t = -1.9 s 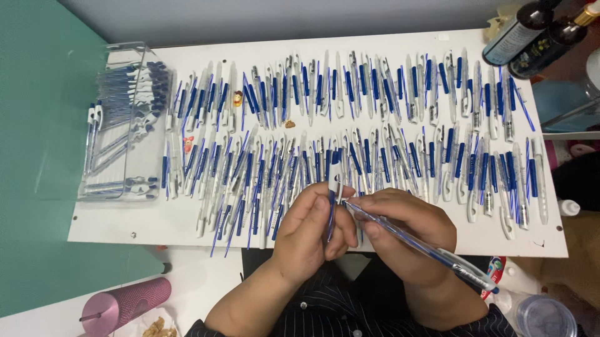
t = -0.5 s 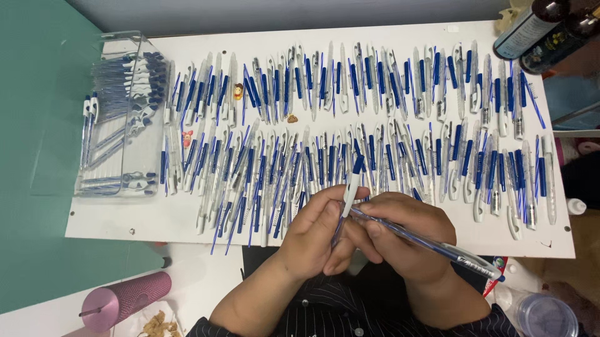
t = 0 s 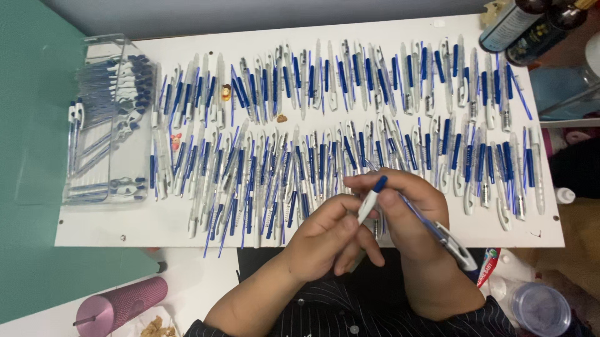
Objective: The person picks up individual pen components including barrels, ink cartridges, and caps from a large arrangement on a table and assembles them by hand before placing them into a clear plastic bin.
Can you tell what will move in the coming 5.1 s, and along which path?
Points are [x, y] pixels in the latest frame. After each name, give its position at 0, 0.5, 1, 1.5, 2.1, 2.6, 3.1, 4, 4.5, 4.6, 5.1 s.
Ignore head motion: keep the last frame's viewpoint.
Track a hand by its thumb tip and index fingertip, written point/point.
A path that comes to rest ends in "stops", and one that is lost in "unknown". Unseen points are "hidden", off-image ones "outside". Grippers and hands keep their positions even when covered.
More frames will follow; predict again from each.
blue and white retractable pen: [431, 227] [422, 214] [440, 217] [407, 251] [401, 251] [419, 255] [517, 171] [372, 249] [478, 207] [486, 201] [588, 100]
clear pen barrel with white clip: [358, 225] [345, 238] [329, 234] [325, 234] [324, 233] [297, 231] [280, 233] [247, 235] [387, 181] [395, 179] [495, 160]
blue pen plunger: [380, 184] [372, 186] [346, 179] [338, 177] [339, 180] [308, 193] [177, 203] [177, 212] stops
thin blue ink refill: hidden hidden hidden hidden hidden hidden hidden [242, 243] [364, 188] [367, 189] [348, 194]
left hand: [353, 221]/[373, 221] [335, 199]/[382, 222] [337, 193]/[350, 196] [332, 190]/[343, 197] [333, 192]/[339, 197] [303, 205]/[311, 224] [174, 215]/[173, 206] [204, 163]/[207, 156] [328, 194]/[343, 186] [336, 206]/[349, 197] [330, 209]/[349, 205]
right hand: [382, 191]/[362, 181] [372, 188]/[360, 191] [416, 183]/[372, 168] [349, 231]/[351, 224] [345, 228]/[343, 221] [366, 230]/[358, 217] [497, 141]/[498, 136] [326, 228]/[319, 213] [422, 173]/[422, 154] [430, 169]/[426, 148] outside/[593, 124]

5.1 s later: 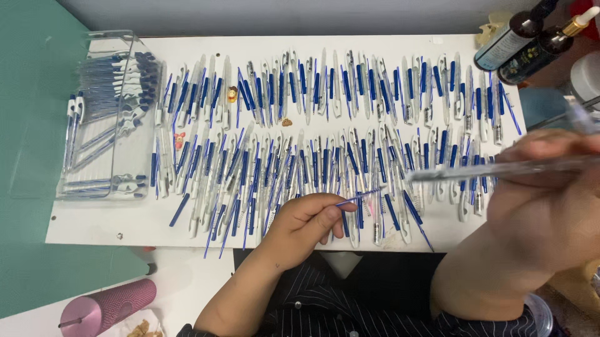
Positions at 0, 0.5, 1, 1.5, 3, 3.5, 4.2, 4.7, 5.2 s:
blue and white retractable pen: [583, 117] [492, 242] [413, 248] [504, 159] [404, 272] [490, 205] [503, 210] [499, 207] [513, 196]
clear pen barrel with white clip: [497, 169] [432, 205] hidden hidden [374, 260] [145, 181] [177, 184] [183, 191] [181, 205]
thin blue ink refill: [356, 198] [367, 210] [336, 225] [163, 201] [178, 227] stops
left hand: [337, 212]/[354, 208] [347, 222]/[363, 221] [335, 236]/[343, 231] [160, 210]/[162, 211] [345, 278]/[353, 269] [156, 216]/[154, 210] [169, 217]/[167, 209] [180, 216]/[174, 205] [74, 147]/[96, 130]
right hand: outside/[587, 139] [398, 204]/[402, 199] [347, 232]/[348, 224] [493, 158]/[491, 162] [370, 258]/[358, 240] [467, 170]/[464, 166] [478, 171]/[474, 167] [473, 171]/[472, 166] [511, 165]/[510, 155]

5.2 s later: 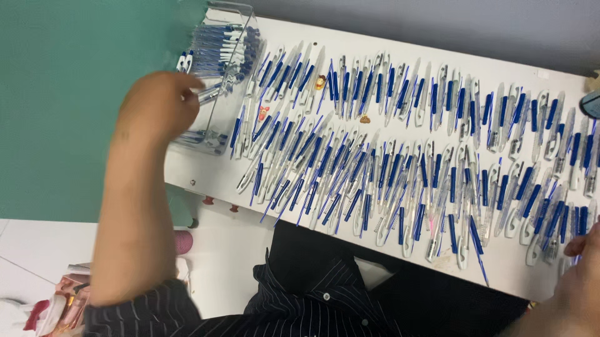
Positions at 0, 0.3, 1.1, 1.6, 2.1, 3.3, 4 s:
blue and white retractable pen: [597, 257] outside [588, 297] [550, 268] [543, 276] [562, 270] [526, 247]
clear pen barrel with white clip: [198, 135] [201, 138] [427, 184] [428, 207] [429, 223] [432, 228] [430, 256]
blue pen plunger: hidden hidden [467, 156] [458, 165] [473, 184] [473, 192] [483, 224]
left hand: [184, 97]/[201, 87] [187, 134]/[196, 140] [427, 202]/[437, 172] [418, 199]/[432, 178] [422, 209]/[450, 218] [418, 218]/[454, 218] [435, 241]/[455, 242]
right hand: [598, 226]/[598, 214] [584, 230]/[584, 221] [542, 250]/[557, 211] [516, 246]/[484, 218] [476, 250]/[472, 225] [511, 240]/[498, 228] [499, 219]/[466, 215]

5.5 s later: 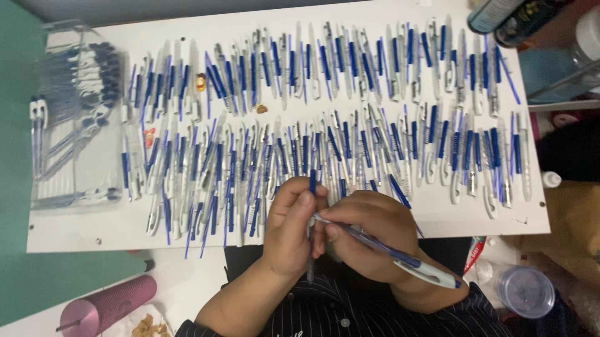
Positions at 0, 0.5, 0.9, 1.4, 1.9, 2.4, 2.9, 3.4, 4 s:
blue and white retractable pen: [386, 250] [420, 239] [412, 230] [472, 221] [450, 228] [385, 277] [539, 230] [571, 253] outside
clear pen barrel with white clip: [310, 234] [313, 239] [333, 253] [313, 261] [324, 256] [331, 216] [452, 186] [560, 248] [512, 252]
blue pen plunger: [312, 182] [318, 185] [352, 208] [435, 189] [419, 201] [427, 208] stops
thin blue ink refill: hidden hidden hidden hidden hidden [329, 215] [388, 211] [388, 205] [413, 217]
left hand: [307, 197]/[323, 194] [311, 202]/[335, 197] [333, 225]/[352, 231] [331, 202]/[350, 212] [337, 200]/[356, 209] [292, 157]/[307, 166] [361, 225]/[380, 226] [361, 223]/[378, 223] [409, 231]/[416, 221]
right hand: [329, 226]/[324, 219] [391, 216]/[359, 187] [350, 213]/[335, 204] [422, 199]/[430, 183] [418, 204]/[429, 185] [344, 252]/[346, 237] [487, 176]/[480, 165] outside [531, 196]/[523, 203]

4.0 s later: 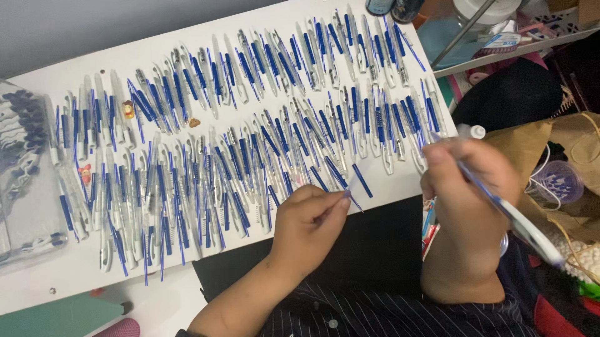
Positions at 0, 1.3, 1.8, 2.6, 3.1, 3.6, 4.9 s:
blue and white retractable pen: [497, 201] [426, 180] [421, 188] [409, 193] [395, 182] [358, 159] [421, 125]
clear pen barrel with white clip: [431, 201] hidden [405, 210] [390, 215] [353, 195] stops
left hand: [346, 205]/[350, 195] [310, 180]/[311, 180] [191, 199]/[197, 195] [204, 195]/[212, 195] [189, 197]/[194, 194] [183, 197]/[188, 197] outside
right hand: [432, 148]/[429, 156] [393, 144]/[386, 149] [400, 167]/[393, 164] [385, 172]/[377, 169] [361, 166]/[367, 151] [346, 152]/[362, 142] [404, 120]/[415, 111]

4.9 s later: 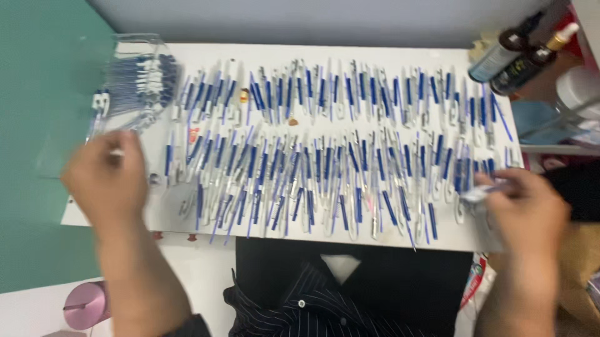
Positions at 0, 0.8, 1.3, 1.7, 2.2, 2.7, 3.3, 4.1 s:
blue and white retractable pen: [497, 187] [507, 154] [475, 147] [453, 141] [460, 143] [458, 234] [439, 239] [412, 242]
blue and white retractable pen: [131, 122] [123, 114] [354, 133] [354, 123] [337, 111] [359, 208] [350, 204] [348, 194]
left hand: [125, 137]/[130, 139] [128, 118]/[130, 108] [369, 133]/[383, 100] [365, 121]/[377, 103] [347, 113]/[353, 72] [355, 206]/[374, 192] [343, 197]/[363, 183] [342, 197]/[352, 172]
right hand: [482, 178]/[494, 173] [492, 130]/[502, 121] [442, 115]/[407, 104] [409, 115]/[396, 101] [412, 119]/[406, 99] [428, 212]/[393, 179] [390, 207]/[382, 192] [363, 201]/[360, 192]

